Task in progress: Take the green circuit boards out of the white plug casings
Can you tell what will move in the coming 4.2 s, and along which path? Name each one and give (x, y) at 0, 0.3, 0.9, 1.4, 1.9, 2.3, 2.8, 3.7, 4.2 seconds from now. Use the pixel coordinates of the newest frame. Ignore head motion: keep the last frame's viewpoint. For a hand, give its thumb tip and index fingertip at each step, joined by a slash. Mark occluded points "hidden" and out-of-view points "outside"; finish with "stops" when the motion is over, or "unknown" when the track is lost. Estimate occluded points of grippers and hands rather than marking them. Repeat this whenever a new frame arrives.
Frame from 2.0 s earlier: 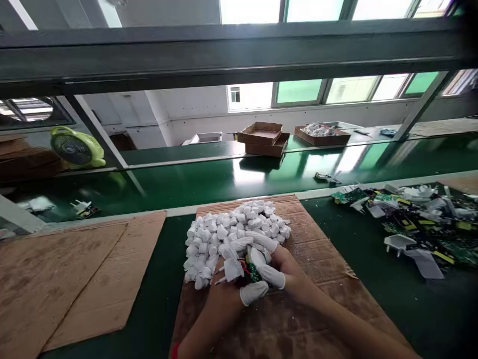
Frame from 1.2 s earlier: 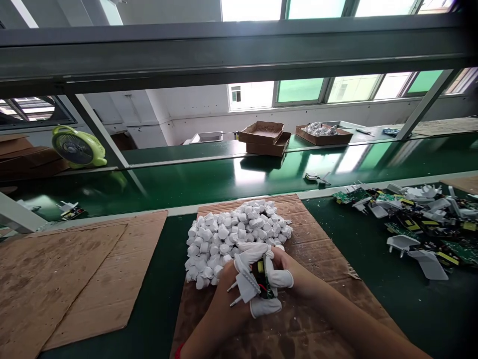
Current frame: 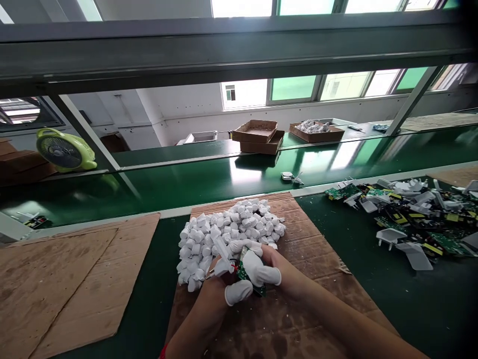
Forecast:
green circuit board with white plug: (240, 271) (239, 266) (239, 267) (240, 273) (240, 272) (240, 274) (242, 274) (256, 285) (259, 287)
left hand: (255, 279)/(249, 249) (255, 274)/(255, 264) (255, 280)/(247, 248) (252, 281)/(251, 248) (249, 279)/(253, 251) (250, 280)/(252, 248) (250, 279)/(251, 247) (275, 308)/(264, 251) (276, 311)/(265, 255)
right hand: (253, 275)/(232, 249) (252, 281)/(231, 237) (254, 283)/(232, 232) (255, 282)/(233, 233) (255, 284)/(234, 232) (256, 285)/(234, 234) (264, 259)/(235, 242) (252, 251)/(243, 234) (253, 245)/(243, 225)

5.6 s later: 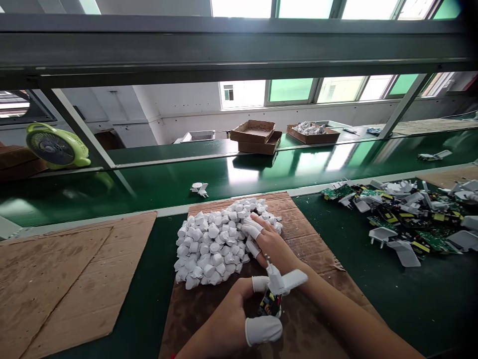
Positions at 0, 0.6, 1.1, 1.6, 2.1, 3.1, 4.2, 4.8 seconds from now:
green circuit board with white plug: (275, 296) (280, 302) (282, 306) (282, 306) (281, 303) (259, 271) (267, 290) (269, 300)
small white pad: hidden hidden hidden hidden hidden (262, 237) (267, 269) (270, 278)
left hand: (284, 327)/(276, 286) (296, 344)/(288, 291) (291, 350)/(299, 287) (297, 351)/(293, 294) (297, 348)/(294, 286) (275, 293)/(248, 238) (275, 306)/(253, 237) (278, 323)/(255, 244)
right hand: (258, 248)/(247, 239) (261, 247)/(246, 240) (259, 245)/(245, 239) (254, 240)/(245, 238) (248, 246)/(241, 242) (267, 239)/(258, 226) (278, 268)/(264, 266) (278, 282)/(250, 261)

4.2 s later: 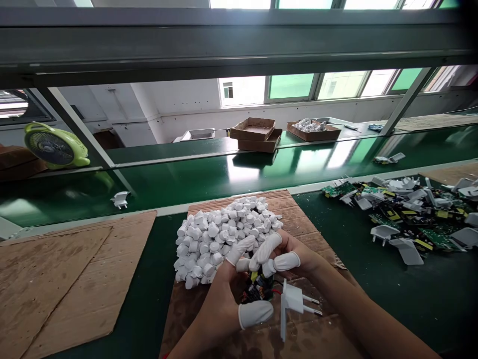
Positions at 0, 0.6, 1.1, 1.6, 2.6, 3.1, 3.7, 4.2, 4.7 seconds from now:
green circuit board with white plug: (267, 290) (269, 300) (273, 305) (268, 295) (266, 302) (268, 306) (264, 301) (262, 299) (255, 275)
small white pad: (267, 268) (270, 278) (274, 284) (268, 278) (270, 275) (271, 279) (265, 280) (264, 279) (254, 258)
left hand: (275, 307)/(253, 236) (278, 324)/(255, 243) (280, 330)/(241, 243) (270, 310)/(241, 236) (270, 325)/(247, 238) (278, 333)/(255, 243) (259, 329)/(251, 246) (256, 328)/(252, 247) (263, 289)/(235, 236)
right hand: (278, 268)/(264, 266) (278, 282)/(250, 260) (289, 296)/(268, 281) (274, 272)/(256, 279) (274, 293)/(260, 286) (276, 299)/(248, 288) (269, 293)/(235, 272) (273, 270)/(240, 276) (257, 256)/(248, 247)

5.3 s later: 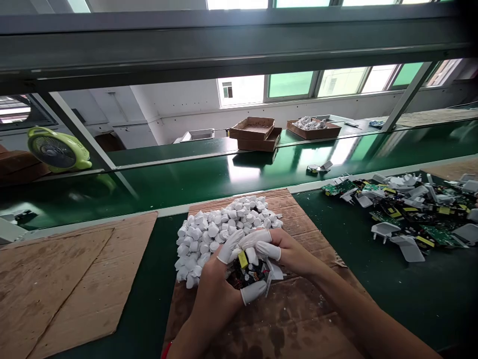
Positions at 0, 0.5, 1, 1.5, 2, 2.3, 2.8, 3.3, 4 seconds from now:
green circuit board with white plug: (252, 271) (260, 276) (265, 291) (267, 304) (268, 308) (270, 308) (271, 301) (267, 299) (266, 298)
small white pad: (252, 256) (259, 261) (263, 273) (269, 285) (272, 292) (274, 285) hidden hidden (268, 280)
left hand: (261, 278)/(246, 236) (271, 287)/(253, 238) (271, 310)/(256, 243) (274, 332)/(255, 243) (267, 331)/(256, 254) (277, 332)/(262, 254) (274, 323)/(256, 244) (275, 322)/(257, 240) (265, 314)/(250, 238)
right hand: (254, 247)/(244, 259) (255, 249)/(249, 253) (264, 262)/(248, 261) (272, 275)/(258, 280) (276, 294)/(259, 289) (281, 304)/(258, 295) (269, 290)/(254, 291) (287, 291)/(268, 286) (279, 285)/(261, 286)

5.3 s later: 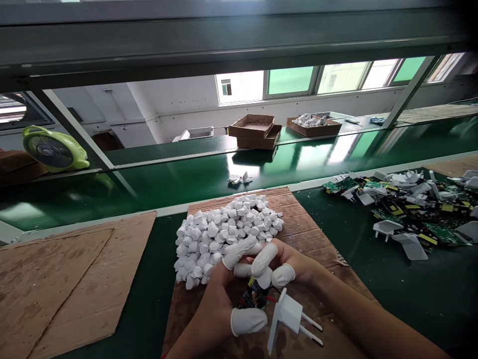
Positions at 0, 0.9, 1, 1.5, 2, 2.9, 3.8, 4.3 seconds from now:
green circuit board with white plug: (264, 297) (265, 307) (264, 302) (273, 323) (268, 310) (285, 188) (237, 186) (237, 186)
small white pad: (264, 278) (268, 285) (265, 281) (274, 298) (265, 285) hidden hidden hidden
left hand: (261, 319)/(249, 237) (264, 340)/(251, 238) (261, 329)/(252, 237) outside/(253, 244) (268, 341)/(248, 236) (272, 304)/(258, 245) (273, 309)/(272, 262) (275, 312)/(270, 266)
right hand: (278, 287)/(256, 272) (285, 303)/(255, 280) (286, 304)/(253, 279) (294, 320)/(260, 289) (279, 299)/(256, 288) (306, 187)/(298, 182) (287, 197)/(273, 196) (336, 192)/(339, 189)

